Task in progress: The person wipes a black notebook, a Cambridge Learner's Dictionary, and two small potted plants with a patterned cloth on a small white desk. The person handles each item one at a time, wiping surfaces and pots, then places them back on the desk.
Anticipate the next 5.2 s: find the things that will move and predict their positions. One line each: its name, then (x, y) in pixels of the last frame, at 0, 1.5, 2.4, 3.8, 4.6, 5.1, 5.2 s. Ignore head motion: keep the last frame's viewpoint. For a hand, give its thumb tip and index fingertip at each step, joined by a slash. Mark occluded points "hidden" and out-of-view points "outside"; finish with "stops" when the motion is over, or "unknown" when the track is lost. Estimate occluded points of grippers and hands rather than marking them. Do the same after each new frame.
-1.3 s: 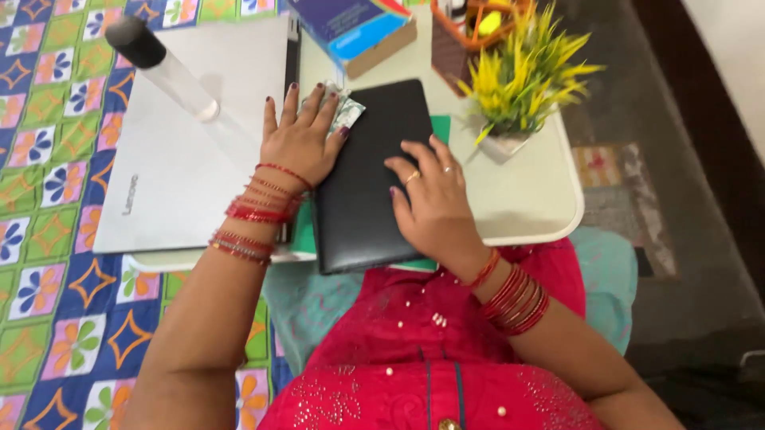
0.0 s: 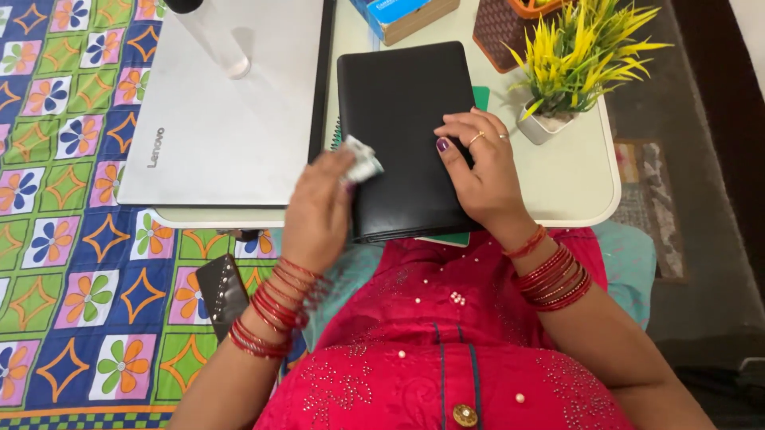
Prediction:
green patterned cloth: (360, 161) (372, 125) (445, 74) (423, 156) (421, 182) (392, 211) (390, 211)
black notebook: (406, 140) (408, 140) (402, 149) (403, 141) (413, 137) (421, 124) (419, 124)
green spiral notebook: (406, 167) (406, 167) (406, 167) (406, 167) (404, 162) (407, 150) (406, 150)
left hand: (345, 186)/(356, 156) (359, 104)/(351, 64) (459, 107)/(474, 68) (412, 165)/(413, 110) (370, 186)/(345, 143) (353, 153)/(350, 122) (353, 153)/(350, 122)
right hand: (440, 140)/(437, 132) (422, 159)/(427, 143) (418, 167)/(433, 112) (422, 174)/(424, 115) (445, 175)/(451, 167) (418, 199)/(415, 189) (416, 197)/(413, 187)

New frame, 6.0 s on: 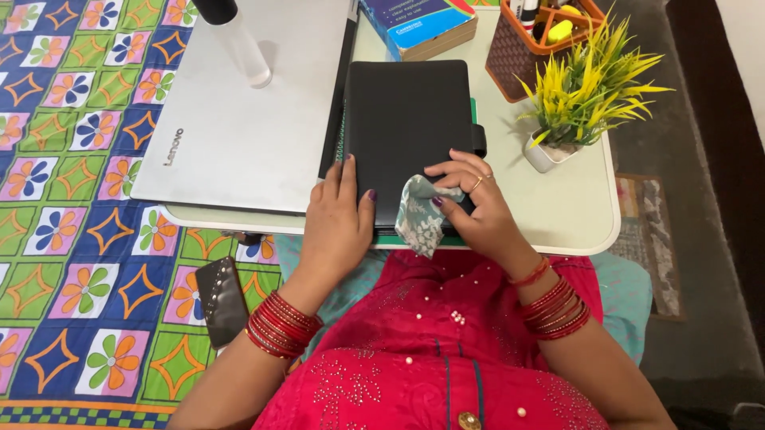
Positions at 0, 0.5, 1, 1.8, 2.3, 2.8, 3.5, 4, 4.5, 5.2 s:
green patterned cloth: (422, 213) (410, 207) (406, 203) (403, 163) (404, 174) (389, 175) (423, 155) (392, 168) (414, 67) (438, 170)
black notebook: (409, 146) (410, 144) (451, 150) stops
green spiral notebook: (404, 167) (405, 169) (405, 184) stops
Cambridge Learner's Dictionary: (416, 18) (416, 18) (416, 18) (427, 3) outside outside (391, 136) stops
left hand: (372, 192)/(352, 155) (392, 189)/(382, 147) (382, 151)/(384, 138) outside unknown
right hand: (434, 199)/(434, 191) (430, 189)/(425, 174) (430, 184)/(421, 167) (428, 153)/(426, 140) (425, 156)/(423, 147) (422, 159)/(413, 148) (453, 147)/(460, 123) (399, 201)/(417, 148) (403, 200)/(432, 137) (401, 202)/(469, 127)

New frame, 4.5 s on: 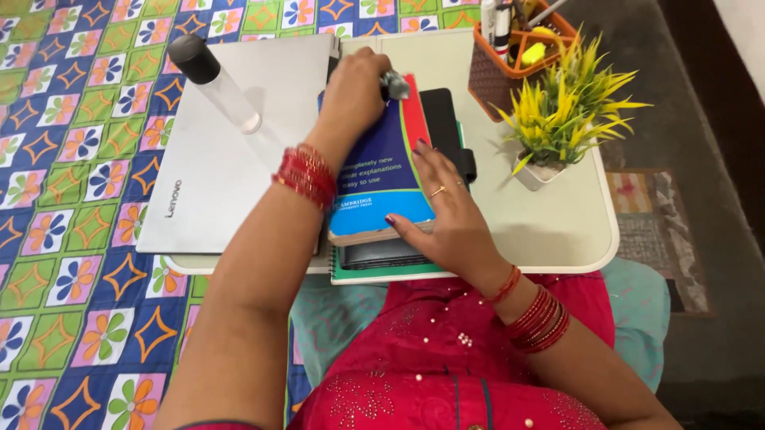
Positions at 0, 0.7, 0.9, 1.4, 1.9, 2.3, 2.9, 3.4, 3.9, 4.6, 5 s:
green patterned cloth: (394, 86) (423, 184) (420, 127) (403, 88) (410, 207) (333, 190) (349, 113) (373, 188) (362, 133) (339, 89) (337, 155)
left hand: (370, 92)/(387, 81) (402, 189)/(436, 187) (397, 131)/(418, 130) (379, 97)/(395, 90) (386, 211)/(412, 207) (316, 201)/(335, 188) (324, 127)/(340, 116) (357, 209)/(373, 187) (337, 144)/(356, 128) (318, 103)/(332, 86) (314, 174)/(330, 155)
right hand: (390, 217)/(411, 154) (388, 219)/(445, 142) (386, 219)/(437, 144) (388, 224)/(427, 147) (383, 240)/(418, 151) (378, 241)/(401, 163) stops

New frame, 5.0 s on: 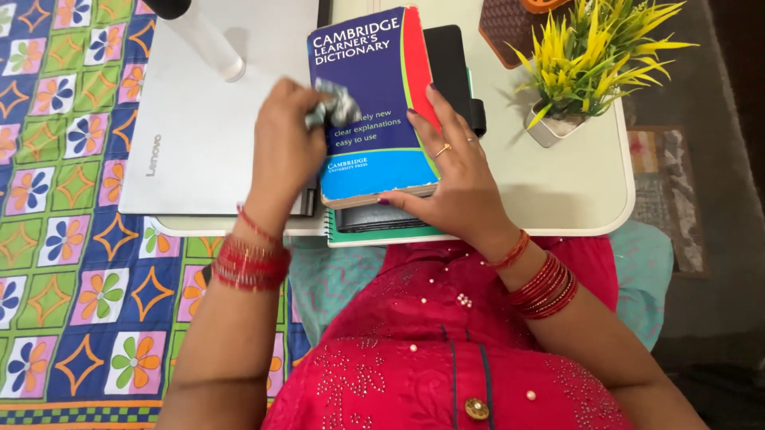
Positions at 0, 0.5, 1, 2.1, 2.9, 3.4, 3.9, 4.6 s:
green patterned cloth: (333, 105) (331, 162) (310, 111) (342, 164) (391, 152) (353, 85) (405, 36) (401, 13)
left hand: (308, 127)/(326, 105) (321, 181)/(324, 161) (348, 126)/(308, 95) (387, 219)/(356, 158) (447, 231)/(434, 161) (396, 137)/(371, 80) (432, 73)/(433, 30) (435, 37)/outside
right hand: (381, 195)/(407, 114) (385, 198)/(409, 117) (380, 200)/(409, 119) (383, 199)/(411, 117) (417, 184)/(434, 102) (382, 203)/(439, 97) (385, 202)/(436, 98) (388, 199)/(421, 105)

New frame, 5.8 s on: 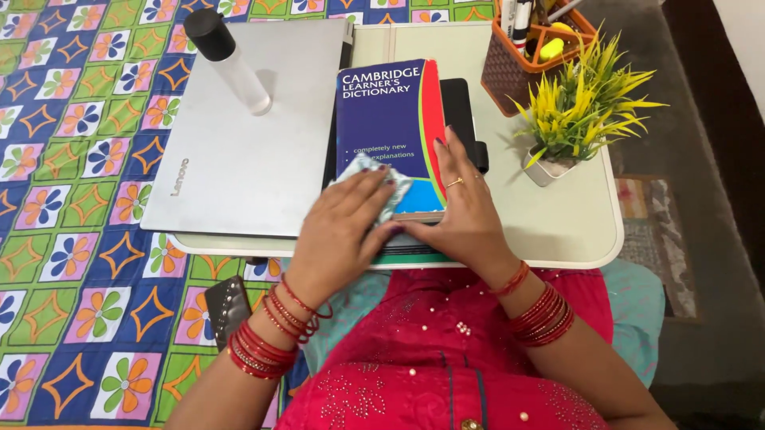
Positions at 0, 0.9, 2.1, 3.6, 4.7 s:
green patterned cloth: (377, 182) (303, 206) (303, 206) (303, 206) (305, 141)
clear spray bottle with black cap: (231, 64) (229, 60) (320, 167) (222, 128) (219, 139)
left hand: (398, 224)/(394, 182) (237, 33)/(186, 17) (350, 157)/(324, 125) (235, 112)/(163, 67) (301, 162)/(315, 124)

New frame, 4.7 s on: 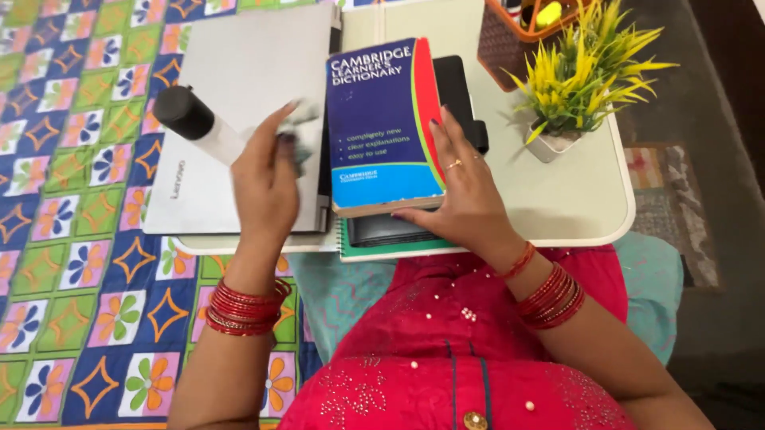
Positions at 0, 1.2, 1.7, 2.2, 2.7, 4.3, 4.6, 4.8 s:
green patterned cloth: (296, 131) (410, 60) (389, 128) (475, 66) (464, 42) (370, 1) (362, 1) outside
yellow-green plant in white pot: (563, 102) (563, 102) (566, 104) (571, 29) outside outside (429, 4) outside
left hand: (296, 153)/(307, 113) (416, 84)/(419, 51) (384, 146)/(382, 107) (438, 122)/(462, 106) (442, 87)/(469, 29) (356, 41)/outside (349, 26)/outside (406, 59)/(404, 6)
right hand: (395, 213)/(433, 119) (399, 213)/(447, 115) (528, 158)/(617, 109) (527, 121)/(553, 82) (531, 52)/(571, 8) (413, 76)/(449, 18) (399, 49)/outside (428, 36)/outside

